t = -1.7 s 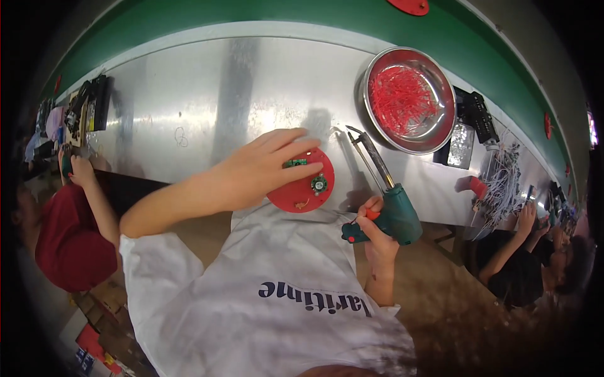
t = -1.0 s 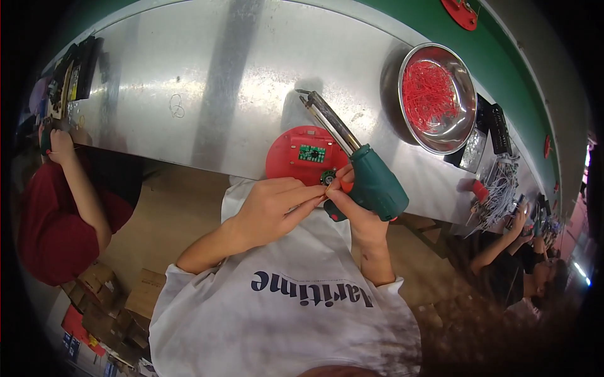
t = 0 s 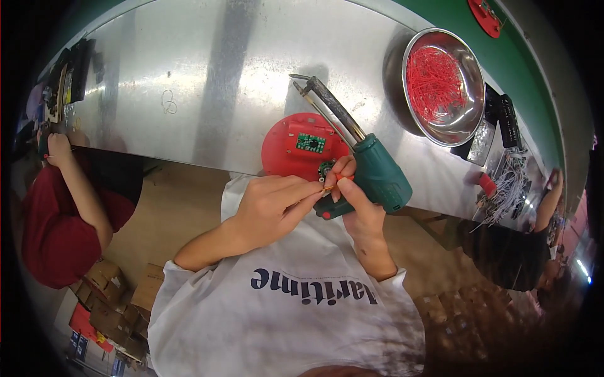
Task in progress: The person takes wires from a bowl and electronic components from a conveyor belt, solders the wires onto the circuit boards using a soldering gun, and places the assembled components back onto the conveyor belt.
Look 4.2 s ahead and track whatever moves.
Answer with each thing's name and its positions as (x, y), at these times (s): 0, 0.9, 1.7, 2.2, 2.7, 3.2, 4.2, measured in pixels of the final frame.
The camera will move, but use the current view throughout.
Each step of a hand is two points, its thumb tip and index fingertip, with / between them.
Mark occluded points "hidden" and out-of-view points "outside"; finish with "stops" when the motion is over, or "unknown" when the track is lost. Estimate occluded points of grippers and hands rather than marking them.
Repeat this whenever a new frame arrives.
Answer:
teal soldering gun: (378, 172) (377, 168) (400, 222) (400, 222) (401, 226) (430, 220) (427, 220)
red disc with circuit board: (304, 152) (304, 152) (310, 154) (311, 156) (311, 157) (304, 159) outside
left hand: (315, 195)/(319, 187) (314, 190)/(318, 180) (304, 163)/(302, 161) (305, 163)/(303, 160) (305, 161)/(303, 160) (302, 164)/(299, 161) (324, 14)/outside
right hand: (334, 187)/(345, 170) (332, 179)/(342, 168) (366, 225)/(370, 215) (368, 227)/(372, 217) (371, 226)/(377, 215) (412, 225)/(410, 207) (412, 221)/(410, 206)

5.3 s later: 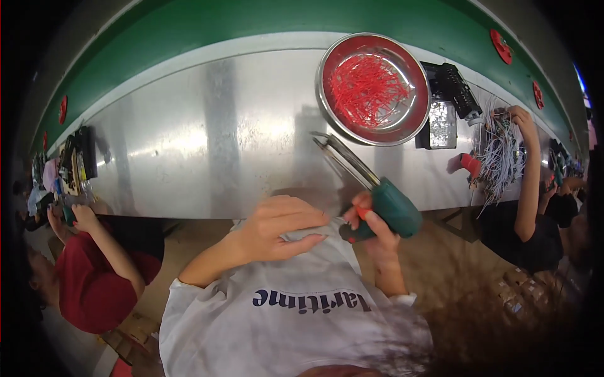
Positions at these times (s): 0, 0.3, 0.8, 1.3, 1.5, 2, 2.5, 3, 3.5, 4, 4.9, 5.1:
teal soldering gun: (394, 206) (366, 191) (369, 198) (351, 200) (347, 201) (345, 199) (349, 199) (372, 196) (377, 188) (384, 189) (408, 203) (409, 213)
red disc with circuit board: (63, 109) (63, 109) (63, 109) (63, 109) (63, 109) (63, 109) (63, 109) (63, 109) (63, 109) (63, 109) (240, 134) (273, 194)
left hand: (318, 233)/(325, 219) (310, 246)/(315, 234) (309, 235)/(314, 225) (294, 232)/(300, 219) (290, 231)/(300, 219) (286, 224)/(296, 213) (290, 229)/(302, 216) (314, 225)/(320, 213) (295, 234)/(289, 226) (98, 92)/(86, 104) (227, 144)/(251, 119) (258, 192)/(284, 184)
right hand: (367, 216)/(366, 204) (326, 212)/(336, 193) (330, 215)/(339, 199) (316, 215)/(323, 202) (315, 214)/(321, 203) (312, 213)/(319, 198) (317, 215)/(322, 198) (335, 209)/(348, 199) (340, 208)/(353, 194) (343, 184)/(354, 169) (367, 211)/(382, 198) (368, 225)/(385, 210)

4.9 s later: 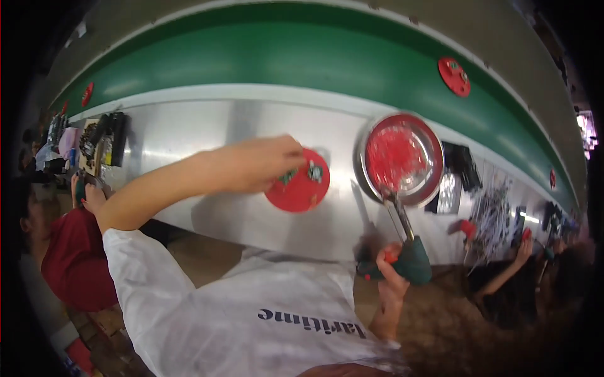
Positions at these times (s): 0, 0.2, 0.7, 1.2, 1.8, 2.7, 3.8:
teal soldering gun: (412, 259) (412, 268) (382, 259) (353, 245) (356, 246) (355, 239) (386, 276)
red disc with circuit board: (297, 179) (309, 234) (299, 231) (299, 231) (299, 231) (299, 231) (304, 231)
left hand: (273, 181)/(300, 166) (290, 230)/(315, 228) (311, 270)/(315, 257) (308, 263)/(310, 256) (311, 266)/(313, 257) (310, 261)/(311, 253) (301, 238)/(300, 237)
right hand: (377, 262)/(391, 252) (376, 274)/(393, 263) (345, 268)/(356, 258) (318, 257)/(325, 235) (318, 256)/(327, 245) (320, 253)/(328, 239) (360, 285)/(362, 276)

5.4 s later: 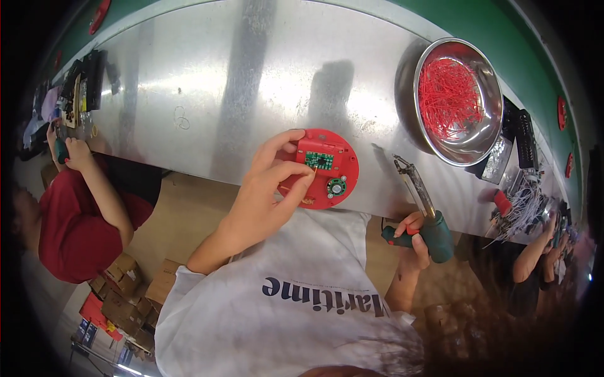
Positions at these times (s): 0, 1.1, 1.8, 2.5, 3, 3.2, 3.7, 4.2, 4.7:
teal soldering gun: (435, 235) (436, 222) (439, 231) (440, 231) (439, 228) (432, 223) (418, 209) (425, 208) (394, 194)
red disc with circuit board: (317, 169) outside stops
red disc with circuit board: (99, 16) (111, 4) (287, 21) (329, 153) stops
thin red wire: hidden hidden hidden hidden hidden (368, 224) (355, 217) (356, 183) (337, 204)
left hand: (305, 176)/(306, 170) (130, 3)/(109, 16) (246, 44)/outside (416, 93)/(415, 85) (396, 167)/(392, 167) (356, 231)/(351, 227) (347, 226)/(340, 221) (347, 186)/(350, 179) (328, 208)/(332, 202)
right hand: (415, 239)/(413, 224) (418, 227)/(415, 215) (423, 232)/(419, 221) (424, 233)/(421, 218) (422, 228)/(417, 215) (400, 223)/(406, 211) (363, 215)/(383, 196) (376, 208)/(397, 193) (343, 201)/(360, 179)

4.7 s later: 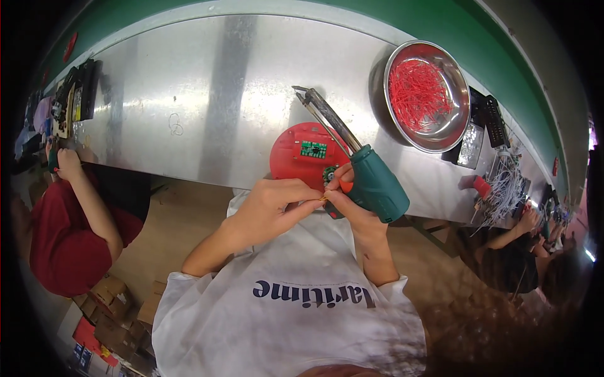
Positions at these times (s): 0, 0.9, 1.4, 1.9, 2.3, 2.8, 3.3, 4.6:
teal soldering gun: (376, 184) (380, 178) (379, 178) (391, 185) (402, 225) (401, 222) (396, 229) (418, 216)
thin red wire: (324, 198) (327, 194) (329, 196) (313, 178) (311, 163) (313, 163) (311, 162) (308, 161)
left hand: (316, 203)/(319, 197) (321, 201)/(324, 194) (323, 201)/(325, 195) (307, 188)/(312, 181) (309, 170)/(307, 168) (309, 172)/(306, 169) (309, 170)/(306, 168) (301, 168)/(301, 163)
right hand: (329, 195)/(343, 173) (331, 195)/(347, 175) (336, 190)/(345, 179) (353, 191)/(359, 179) (371, 226)/(373, 217) (369, 229)/(372, 223) (368, 226)/(374, 221) (399, 224)/(393, 211)

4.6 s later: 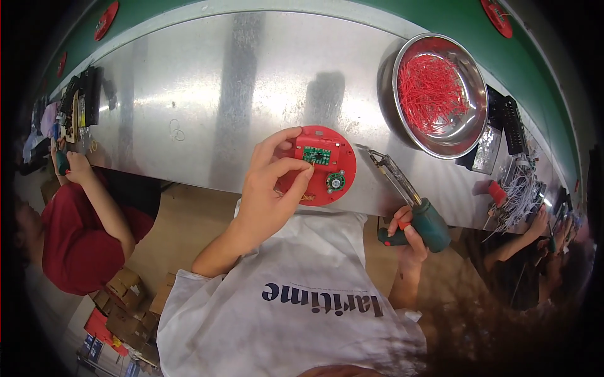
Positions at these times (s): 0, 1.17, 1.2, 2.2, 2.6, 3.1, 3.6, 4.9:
teal soldering gun: (428, 224) (431, 222) (432, 223) (432, 226) (430, 218) (414, 197) (415, 194) (380, 180)
red disc with circuit board: (314, 166) outside outside outside outside hidden hidden hidden
red disc with circuit board: (106, 20) (128, 9) (136, 1) (327, 135) stops
thin red wire: hidden hidden hidden hidden (372, 218) (351, 207) (351, 201) (328, 189)
left hand: (306, 174)/(306, 168) (136, 6)/(121, 10) (137, 3)/(125, 6) (413, 83)/(421, 78) (346, 222)/(350, 220) (336, 215)/(338, 214) (340, 212)/(338, 208) (324, 200)/(328, 191)
right hand: (408, 232)/(402, 217) (414, 228)/(408, 217) (415, 228)/(408, 215) (417, 228)/(410, 216) (409, 218)/(404, 208) (362, 205)/(378, 184) (360, 200)/(381, 178) (333, 188)/(345, 166)

